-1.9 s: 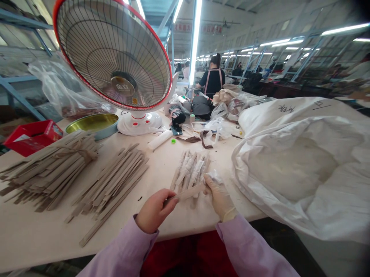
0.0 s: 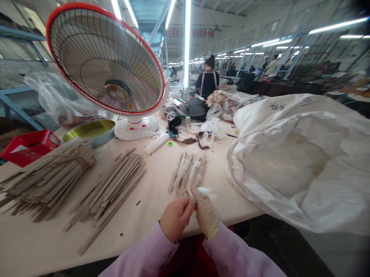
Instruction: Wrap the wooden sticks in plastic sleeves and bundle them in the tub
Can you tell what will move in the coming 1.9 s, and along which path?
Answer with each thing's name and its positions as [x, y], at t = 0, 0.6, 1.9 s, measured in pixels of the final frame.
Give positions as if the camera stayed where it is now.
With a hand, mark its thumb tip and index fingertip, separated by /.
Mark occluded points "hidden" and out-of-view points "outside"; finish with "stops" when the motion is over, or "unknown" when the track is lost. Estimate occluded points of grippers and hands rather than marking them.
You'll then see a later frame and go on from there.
flat wooden stick: [191, 195] [194, 177] hidden
bunch of clear plastic sleeves: hidden [209, 185] [202, 190]
left hand: [192, 204]/[190, 216] [188, 188]/[188, 191] [130, 183]/[134, 182]

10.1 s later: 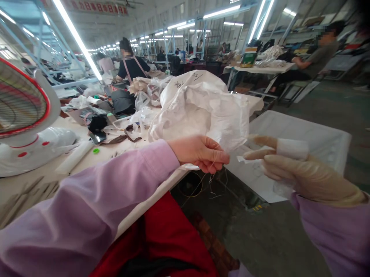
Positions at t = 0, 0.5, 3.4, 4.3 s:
bunch of clear plastic sleeves: [288, 162] [299, 194] [242, 220] [115, 217]
thin tying string: [208, 178] [228, 105] hidden hidden
left hand: [233, 162]/[224, 164] [245, 80]/[255, 93] unknown
right hand: [262, 158]/[251, 140] [289, 173]/[277, 168] [236, 208]/[229, 204] [113, 197]/[110, 192]

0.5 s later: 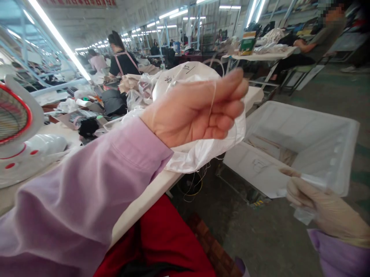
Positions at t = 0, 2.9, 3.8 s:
bunch of clear plastic sleeves: [304, 202] [242, 223] [100, 236]
right hand: [292, 177]/[279, 171] [236, 210]/[228, 206] [95, 215]/[93, 209]

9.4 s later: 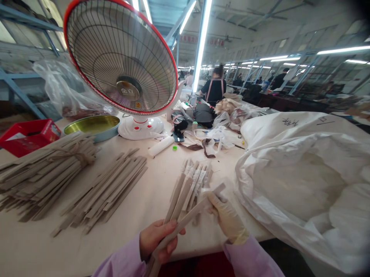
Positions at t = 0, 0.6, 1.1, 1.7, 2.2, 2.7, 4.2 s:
bunch of clear plastic sleeves: [220, 199] [206, 206] [210, 197] [208, 198] [221, 194] [203, 212] [211, 198]
handful of flat wooden sticks: [172, 215] [179, 198] [184, 183] [186, 192] [165, 211] [185, 201] [171, 182]
flat wooden stick: [190, 216] [204, 197] hidden hidden hidden hidden hidden
flat wooden stick: hidden hidden hidden hidden [181, 216] [193, 203] hidden
left hand: [180, 217]/[186, 229] [186, 219]/[177, 223] [185, 195]/[182, 200] [190, 204]/[186, 207] [173, 224]/[169, 227] [180, 216]/[178, 218] [174, 193]/[174, 193]
right hand: [204, 196]/[200, 199] [206, 193]/[205, 206] [208, 185]/[203, 187] [201, 197]/[201, 205] [210, 192]/[212, 199] [192, 203]/[193, 211] [209, 190]/[198, 201]

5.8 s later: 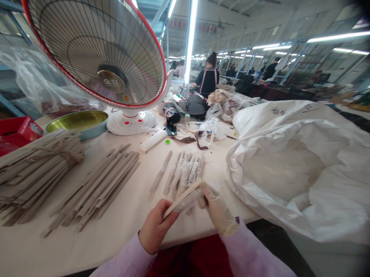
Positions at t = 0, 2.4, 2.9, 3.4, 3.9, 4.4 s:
handful of flat wooden sticks: [180, 202] hidden hidden hidden [195, 197] [176, 200]
bunch of clear plastic sleeves: hidden hidden hidden [281, 169] [211, 203] [205, 201]
right hand: [200, 188]/[194, 202] [263, 236]/[254, 230] [268, 175]/[272, 180] [277, 164]/[274, 167] [216, 215]/[211, 209] [206, 194]/[208, 199]

